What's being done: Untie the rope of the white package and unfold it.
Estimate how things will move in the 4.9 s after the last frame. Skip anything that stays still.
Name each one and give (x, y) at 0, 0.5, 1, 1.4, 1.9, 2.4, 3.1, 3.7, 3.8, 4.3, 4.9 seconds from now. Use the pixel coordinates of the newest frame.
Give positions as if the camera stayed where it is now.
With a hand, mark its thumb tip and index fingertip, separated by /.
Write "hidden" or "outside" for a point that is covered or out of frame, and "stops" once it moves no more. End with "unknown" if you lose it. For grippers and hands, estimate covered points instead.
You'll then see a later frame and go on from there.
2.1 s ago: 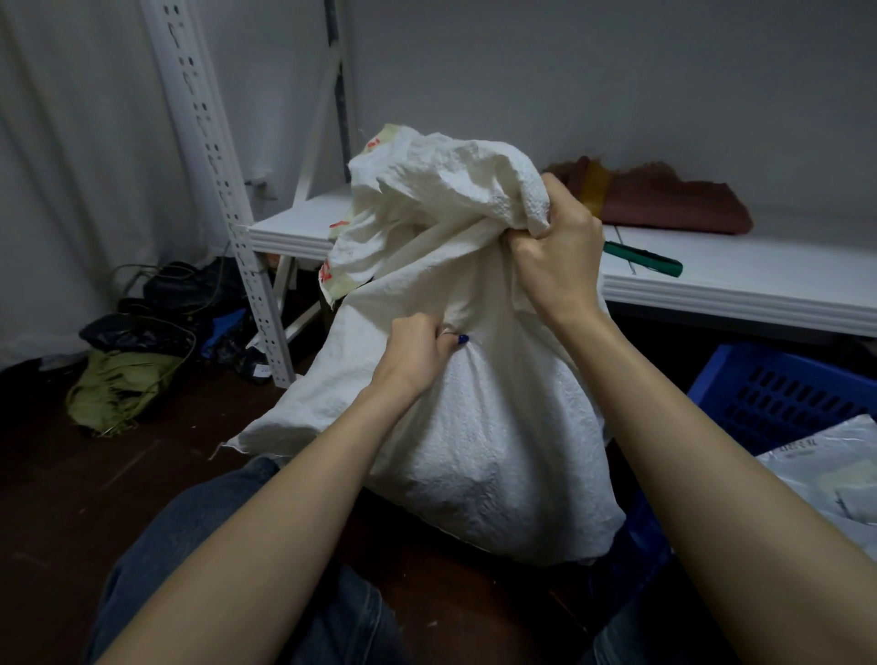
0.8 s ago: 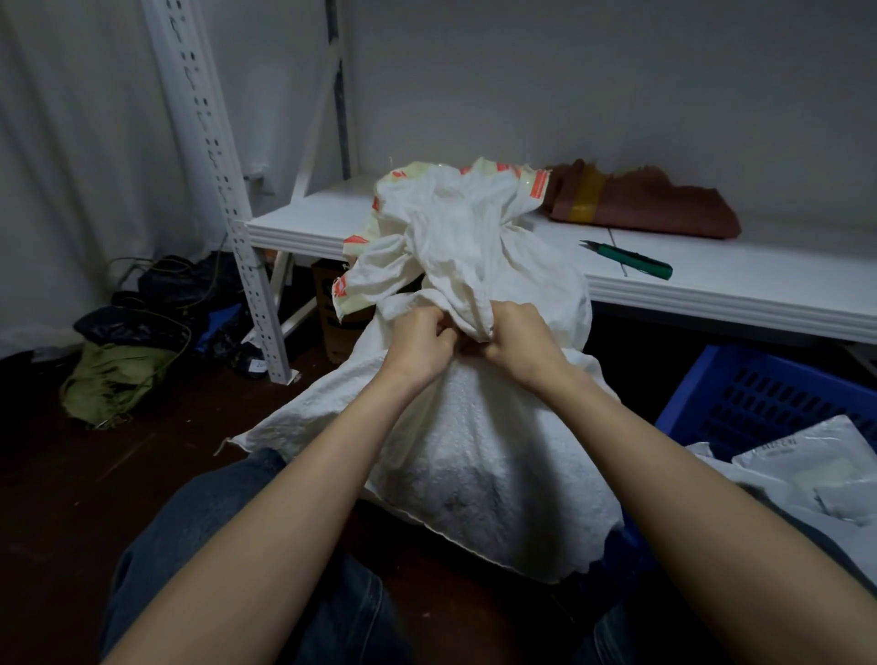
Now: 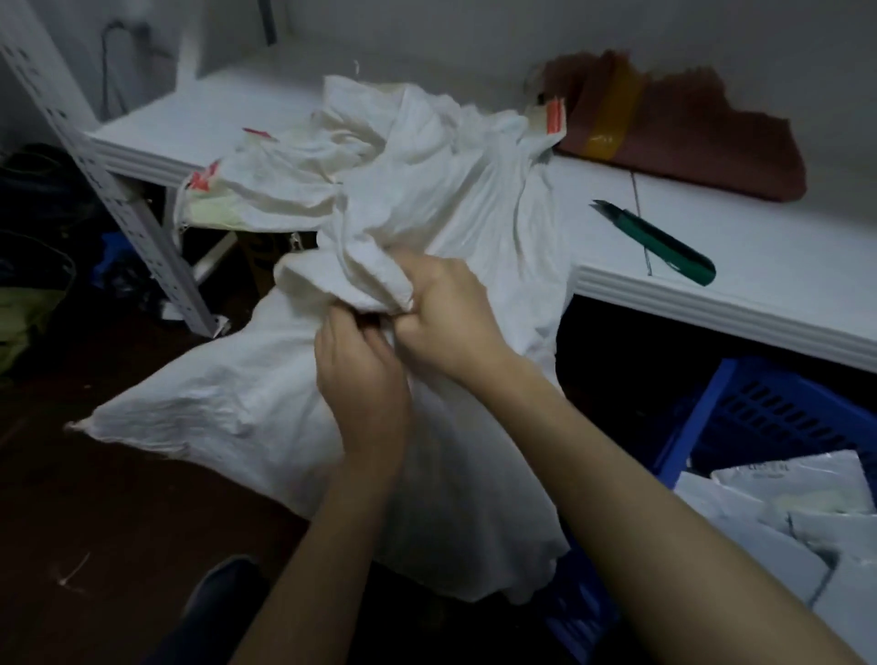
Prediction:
white woven sack with printed lettering: (397, 343) (373, 216) hidden hidden hidden hidden hidden hidden hidden hidden hidden
left hand: (359, 318)/(350, 288) (314, 261)/(326, 271) unknown
right hand: (393, 304)/(377, 278) (402, 278)/(369, 246) unknown

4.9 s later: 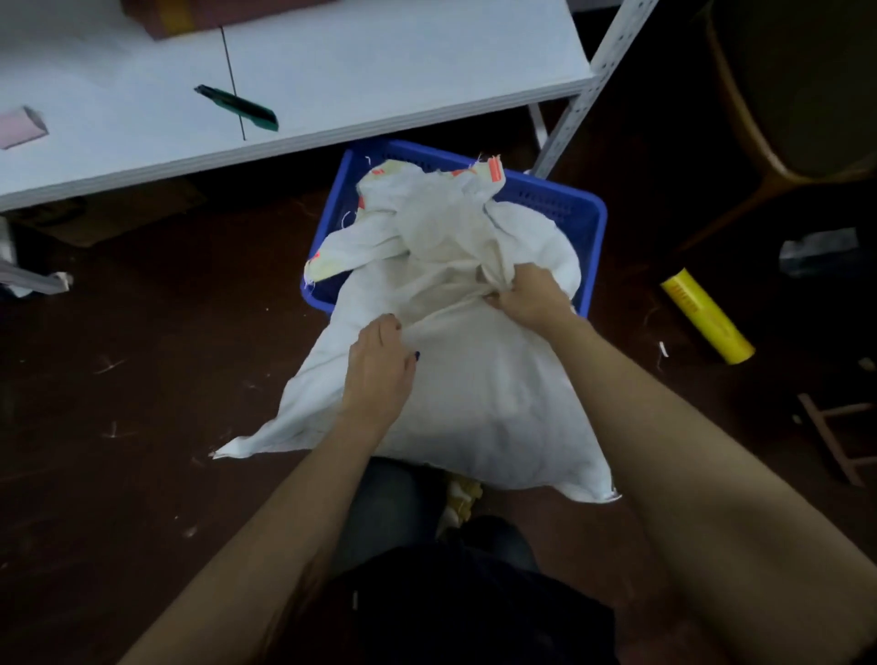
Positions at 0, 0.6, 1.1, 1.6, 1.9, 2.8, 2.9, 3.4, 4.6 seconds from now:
white woven sack with printed lettering: (445, 343) (451, 324) (461, 321) (480, 336) (491, 327) (493, 312) (495, 310) (484, 310) (478, 295)
left hand: (410, 354)/(396, 332) (424, 398)/(409, 368) (436, 362)/(430, 364) (458, 312)/(450, 318) (433, 264)/(435, 271) (428, 252)/(414, 257) (447, 288)/(410, 260) (428, 323)/(393, 239) (404, 287)/(380, 277)
right hand: (485, 286)/(502, 281) (512, 267)/(528, 261) (513, 272)/(534, 267) (523, 280)/(545, 252) (525, 357)/(553, 301) (580, 301)/(571, 322) (592, 304)/(583, 324) (558, 337)/(601, 330) (539, 327)/(563, 344)

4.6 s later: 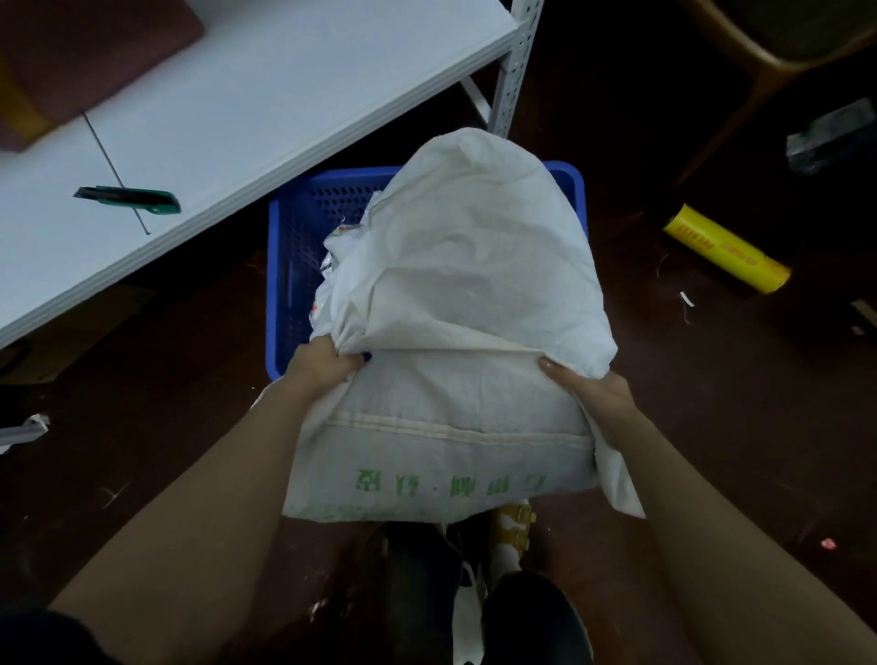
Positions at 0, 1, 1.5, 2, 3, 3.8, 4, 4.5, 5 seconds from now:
white woven sack with printed lettering: (459, 336) (529, 443) (490, 461) (517, 436) (483, 455) (471, 432) (465, 400) (463, 346) (453, 383)
left hand: (369, 356)/(342, 347) (289, 396)/(261, 381) (276, 419)/(252, 404) (199, 367)/(209, 356) (180, 392)/(175, 370) (101, 397)/(106, 363) outside outside outside
right hand: (543, 360)/(578, 359) (737, 262)/(766, 248) (684, 349)/(718, 327) (828, 223)/(818, 175) (730, 263)/(763, 273) (711, 237)/(754, 259) (807, 92)/(816, 134) (780, 42)/(819, 149) (719, 50)/outside

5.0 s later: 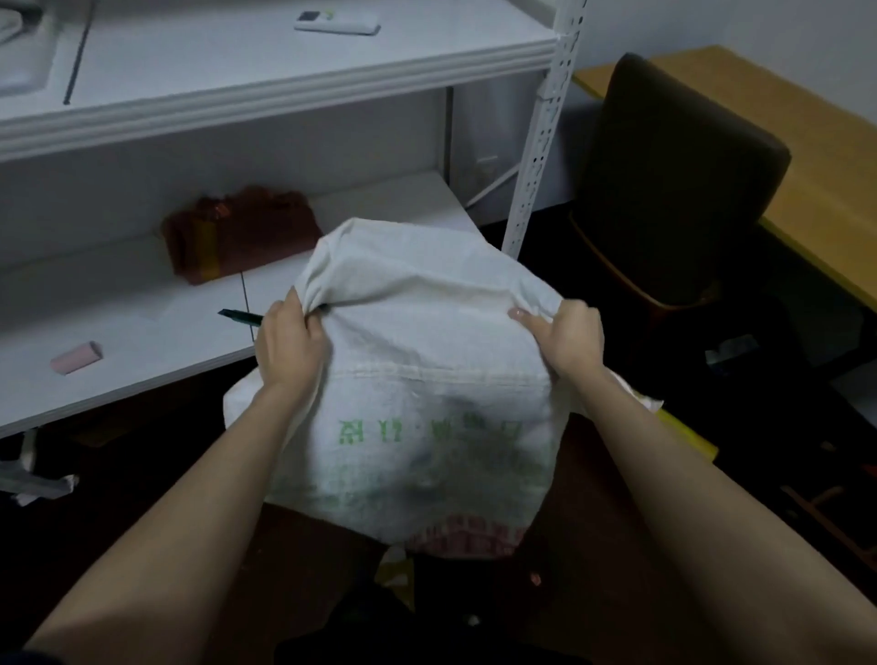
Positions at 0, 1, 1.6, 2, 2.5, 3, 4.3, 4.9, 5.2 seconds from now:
white woven sack with printed lettering: (428, 387) (488, 451) (462, 390) (444, 389) (484, 376) (477, 364) (448, 298) (439, 299) (438, 293)
left hand: (300, 303)/(297, 287) (444, 416)/(436, 385) (348, 290)/(339, 260) (317, 260)/(306, 232) (373, 344)/(310, 237) (261, 245)/(266, 228) (246, 175)/(258, 157) (240, 158)/(234, 134) (237, 134)/(229, 115)
right hand: (512, 298)/(557, 325) (590, 405)/(618, 428) (564, 276)/(577, 311) (558, 249)/(586, 267) (595, 159)/(609, 215) (616, 113)/(607, 174) (684, 131)/(659, 168) (648, 148)/(626, 161) (587, 134)/(607, 163)

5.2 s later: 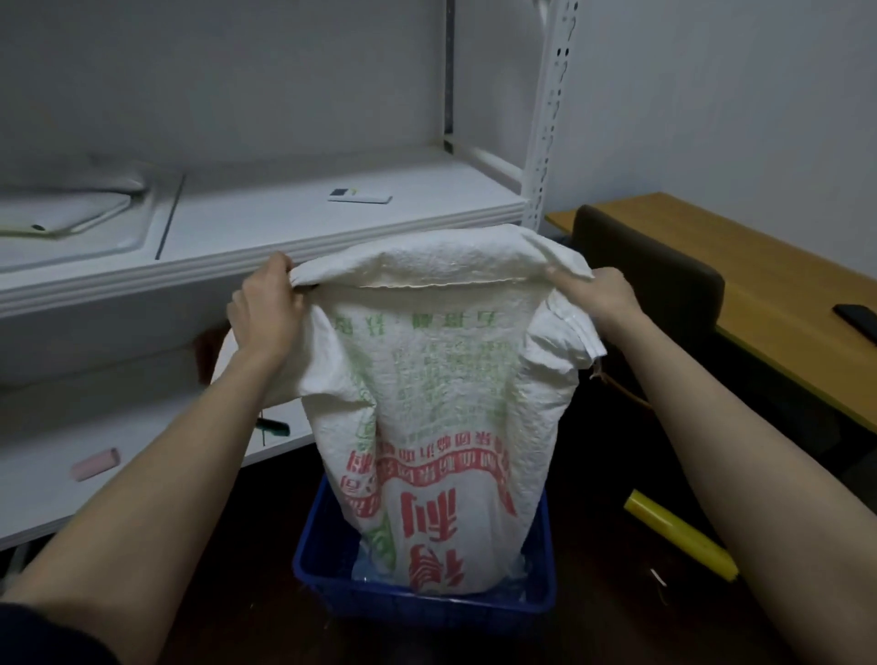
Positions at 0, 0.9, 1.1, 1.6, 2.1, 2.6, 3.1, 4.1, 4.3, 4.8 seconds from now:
white woven sack with printed lettering: (433, 398) (428, 348) (419, 354) (413, 432) (384, 403) (396, 371) (437, 423) (388, 396) (385, 401) (393, 405)
left hand: (289, 286)/(284, 274) (240, 217)/(249, 193) (242, 222)/(258, 202) (416, 370)/(387, 301) (333, 303)/(329, 285) (377, 278)/(378, 268) (418, 478)/(412, 416) (395, 376)/(391, 372) (382, 392)/(380, 387) (385, 378)/(372, 373)
right hand: (538, 281)/(558, 298) (576, 248)/(563, 241) (591, 228)/(572, 223) (466, 277)/(446, 280) (447, 436)/(467, 404) (405, 463)/(405, 481) (467, 415)/(461, 418) (485, 529)/(475, 531) (451, 509)/(450, 501) (454, 505)/(453, 508)

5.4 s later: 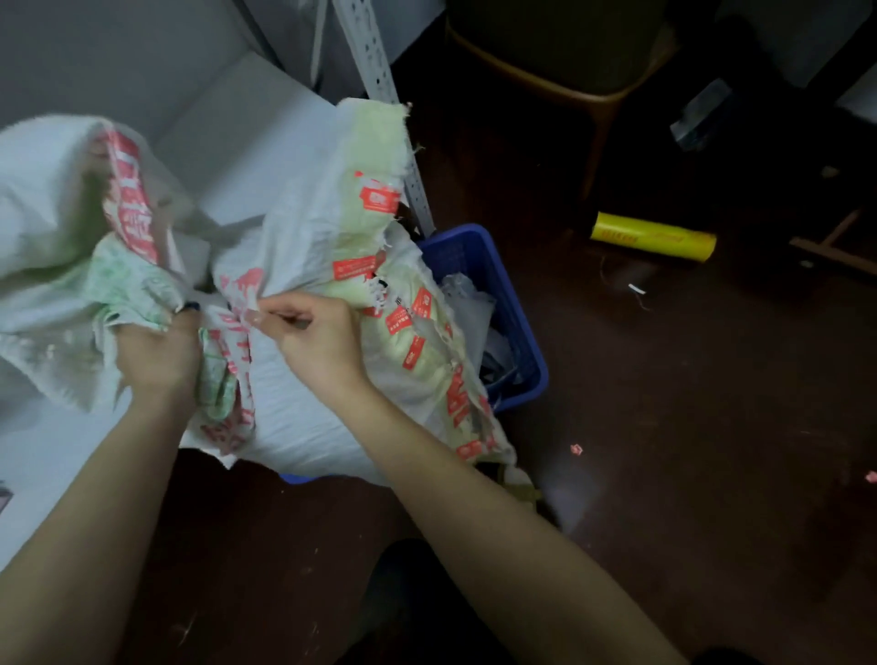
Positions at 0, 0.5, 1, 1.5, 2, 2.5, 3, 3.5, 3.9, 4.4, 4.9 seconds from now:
white woven sack with printed lettering: (267, 315) (301, 397) (284, 403) (291, 414) (285, 435) (285, 431) (283, 426) (290, 442) (259, 497) outside outside
left hand: (194, 305)/(164, 296) (243, 389)/(236, 397) (250, 368)/(271, 410) (259, 408)/(252, 437) (243, 430)/(238, 447) (241, 430)/(235, 435) (235, 439)/(232, 445) (233, 458)/(226, 464) (173, 542)/(184, 543) outside outside
right hand: (260, 319)/(266, 313) (255, 383)/(256, 377) (256, 398)/(252, 400) (266, 464)/(259, 448) (359, 386)/(357, 359) (392, 386)/(393, 369) (459, 375)/(464, 380) (473, 421)/(487, 428) (419, 357)/(426, 361) (163, 452)/(199, 455) outside

